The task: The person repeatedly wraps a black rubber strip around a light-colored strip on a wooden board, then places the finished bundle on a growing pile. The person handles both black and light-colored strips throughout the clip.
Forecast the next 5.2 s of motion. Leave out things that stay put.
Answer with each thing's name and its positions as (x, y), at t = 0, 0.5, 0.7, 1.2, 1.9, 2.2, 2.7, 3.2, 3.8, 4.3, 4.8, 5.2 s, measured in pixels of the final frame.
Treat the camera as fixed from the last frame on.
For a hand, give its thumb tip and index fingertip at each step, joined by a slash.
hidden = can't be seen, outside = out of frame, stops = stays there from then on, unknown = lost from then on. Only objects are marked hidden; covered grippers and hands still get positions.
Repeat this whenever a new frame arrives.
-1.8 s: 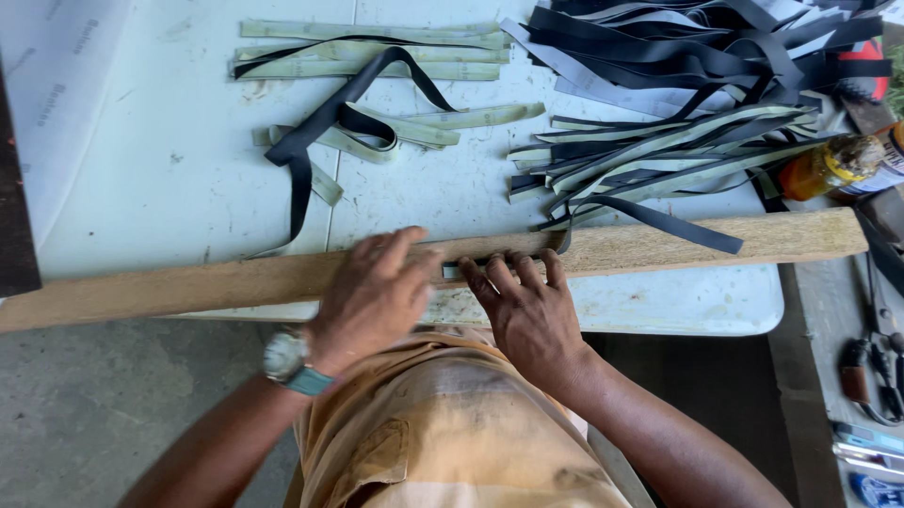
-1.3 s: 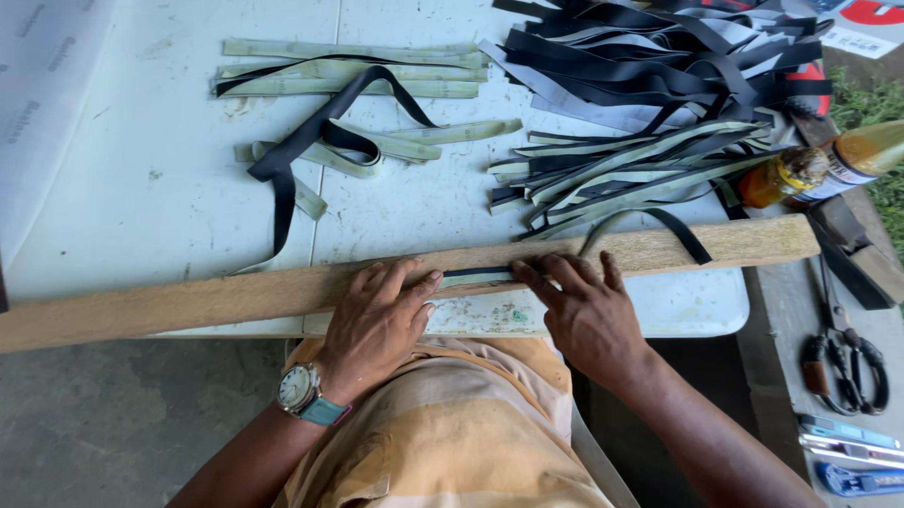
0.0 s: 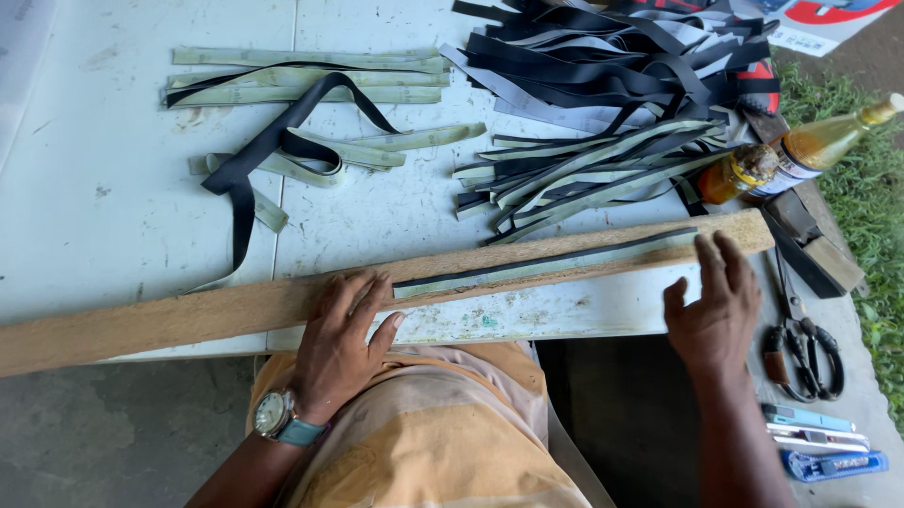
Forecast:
black and pale green strip: (304, 103) (304, 103) (304, 103) (304, 103) (304, 103) (304, 103) (304, 103) (304, 103) (297, 115) (408, 177) (434, 284) (454, 312)
left hand: (402, 318)/(388, 273) (411, 321)/(412, 275) (411, 325)/(410, 278) (401, 331)/(399, 281) (389, 307)/(386, 277) (395, 312)/(396, 299) (389, 306)/(378, 280) (387, 295)/(374, 292) (393, 289)/(386, 260) (344, 213)/(353, 191) (297, 327)/(287, 341) (261, 299)/(227, 272)
right hand: (687, 270)/(704, 235) (450, 325)/(435, 270) (493, 317)/(478, 264) (584, 292)/(578, 242) (683, 245)/(686, 228) (700, 230)/(701, 223) (739, 84)/(724, 87) (606, 118)/(609, 84) (368, 126)/(364, 102) (528, 209)/(519, 170) (612, 254)/(599, 241) (598, 248)/(598, 237)

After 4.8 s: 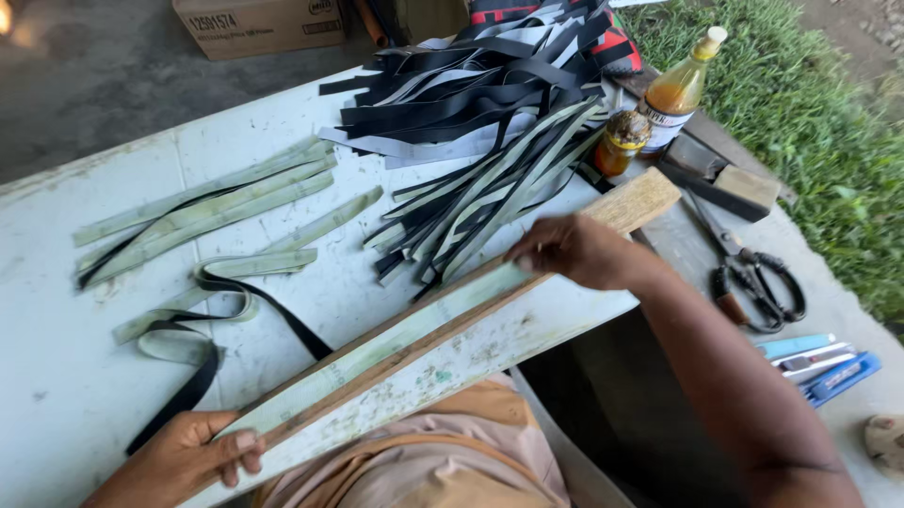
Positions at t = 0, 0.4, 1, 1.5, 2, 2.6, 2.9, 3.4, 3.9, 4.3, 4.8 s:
black and pale green strip: (374, 349) (397, 371) (436, 347) (435, 330) (416, 320) (367, 358) (361, 358) (373, 349) (355, 361) (356, 361) (340, 370)
left hand: (258, 436)/(257, 452) (214, 422)/(178, 406) (390, 381)/(358, 331) (311, 445)/(324, 408) (335, 344)/(328, 327) (507, 279)/(512, 249) (503, 280)/(509, 254) (509, 286)/(512, 262) (487, 292)/(494, 275) (488, 288)/(486, 284) (473, 299)/(476, 291)
right hand: (517, 268)/(504, 259) (513, 262)/(510, 252) (518, 266)/(520, 249) (549, 230)/(550, 221) (532, 249)/(534, 240) (537, 264)/(538, 241) (535, 266)/(536, 242) (547, 282)/(545, 241) (538, 300)/(524, 249) (532, 300)/(505, 263) (530, 311)/(503, 267)

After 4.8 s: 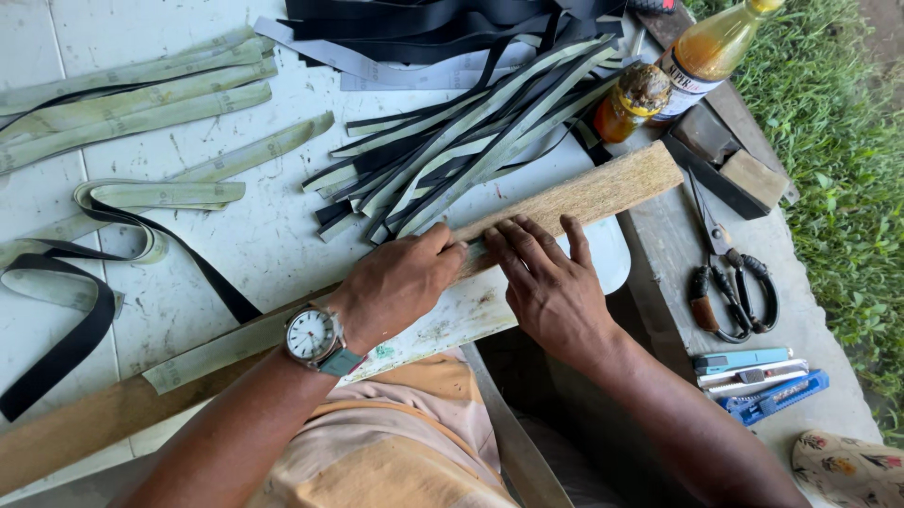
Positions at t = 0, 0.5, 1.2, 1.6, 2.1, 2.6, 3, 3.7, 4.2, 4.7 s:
black and pale green strip: (282, 327) (266, 340) (427, 270) (407, 278) (389, 283) (367, 290) (369, 294) (374, 286) (393, 280) (441, 255)
left hand: (450, 265)/(455, 255) (433, 275)/(435, 270) (405, 288)/(411, 277) (387, 295)/(395, 283) (364, 304)/(374, 290) (331, 318)/(348, 293) (336, 319)/(343, 303) (313, 327)/(324, 310) (289, 335)/(312, 309) (374, 289)/(388, 273)
right hand: (512, 284)/(492, 230) (502, 294)/(475, 241) (480, 295)/(443, 251) (462, 306)/(429, 252) (443, 311)/(407, 263) (432, 308)/(386, 269) (424, 318)/(385, 271) (403, 322)/(355, 283) (533, 278)/(505, 235) (633, 217)/(620, 152)

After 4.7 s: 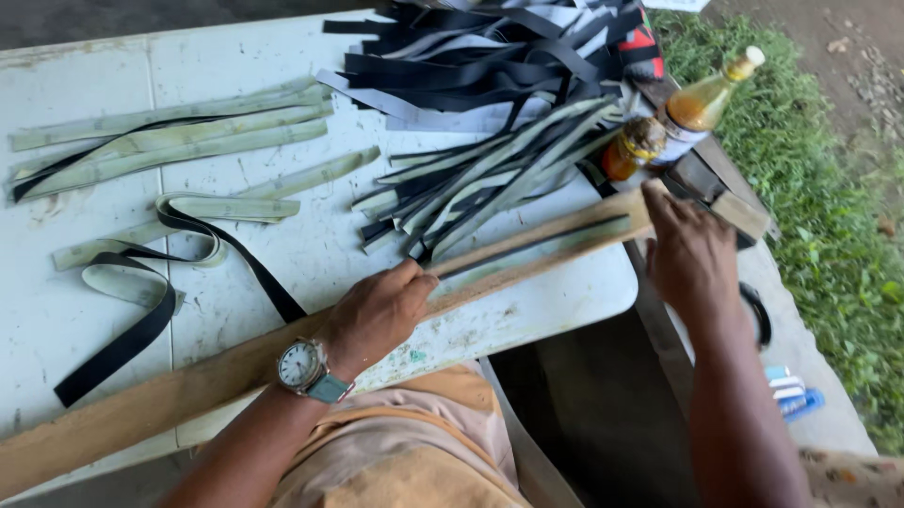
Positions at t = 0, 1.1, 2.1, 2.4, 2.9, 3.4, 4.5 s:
black and pale green strip: (480, 264) (512, 256) (510, 261) (515, 257) (521, 255) (501, 264) (479, 267)
left hand: (420, 291)/(433, 277) (410, 304)/(417, 293) (375, 319)/(385, 301) (362, 321)/(374, 304) (337, 341)/(346, 311) (351, 360)/(349, 317) (336, 369)/(330, 319)
right hand: (647, 239)/(635, 183) (477, 314)/(449, 271) (455, 324)/(405, 287) (439, 330)/(394, 291) (407, 347)/(384, 290) (477, 319)/(439, 276) (630, 228)/(633, 214)

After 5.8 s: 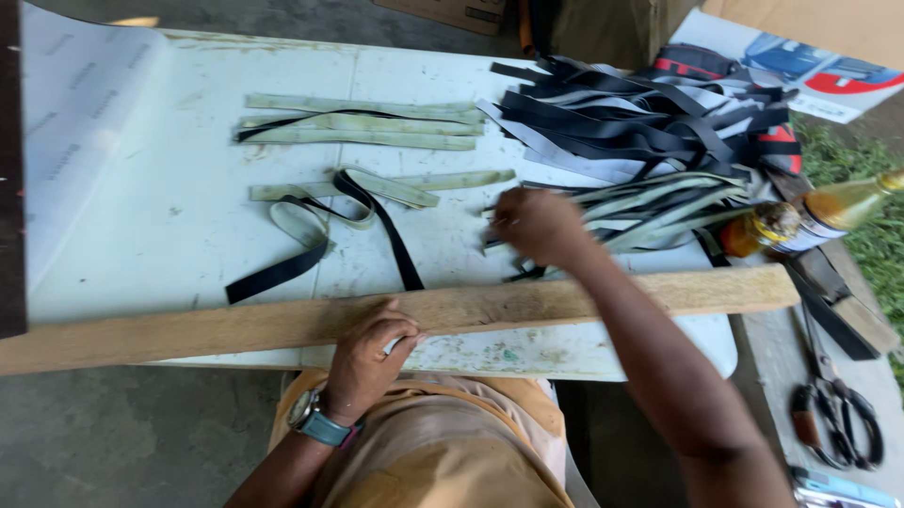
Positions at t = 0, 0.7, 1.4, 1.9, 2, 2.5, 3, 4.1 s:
black and pale green strip: (371, 202) (423, 209) (502, 299) (471, 302) (465, 306) (474, 314) (438, 318) (440, 317)
left hand: (419, 335)/(412, 331) (436, 224)/(425, 180) (350, 347)/(351, 326) (314, 317)/(314, 319) (315, 322)/(307, 328) (472, 302)/(468, 279) (580, 305)/(588, 286) (565, 307)/(571, 303)
right hand: (491, 230)/(503, 227) (444, 213)/(439, 187) (666, 282)/(659, 272) (626, 295)/(618, 285) (607, 293)/(606, 279) (612, 300)/(615, 279) (641, 308)/(639, 290) (611, 333)/(609, 282)

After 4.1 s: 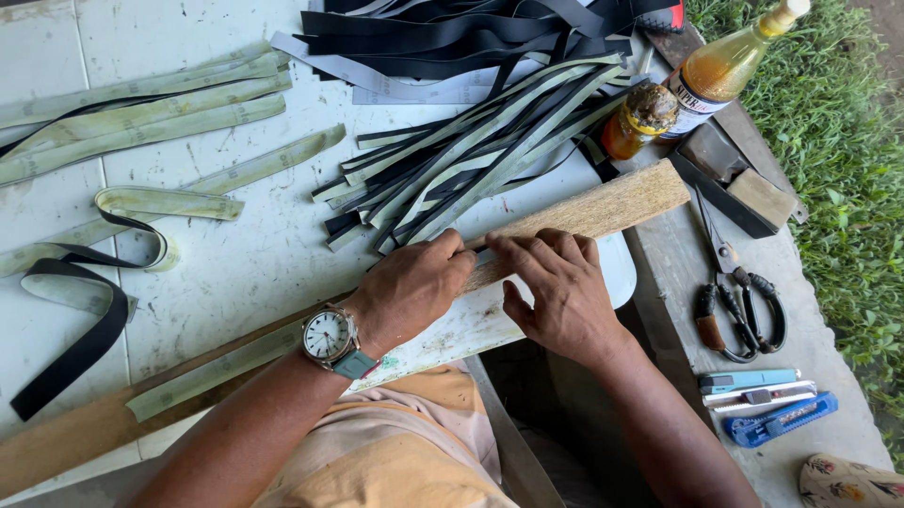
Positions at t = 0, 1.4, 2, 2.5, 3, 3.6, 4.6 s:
black and pale green strip: (290, 341) (294, 340) (280, 346) (257, 349) (385, 298) (365, 302) (396, 283)
left hand: (453, 274)/(460, 267) (411, 298)/(424, 286) (396, 307)/(402, 301) (379, 311)/(387, 305) (362, 317)/(371, 307) (337, 326)/(347, 316) (294, 348)/(308, 331)
right hand: (512, 291)/(493, 236) (491, 313)/(458, 258) (473, 318)/(438, 272) (461, 321)/(422, 273) (440, 323)/(404, 280) (419, 324)/(380, 285) (384, 343)/(340, 297)

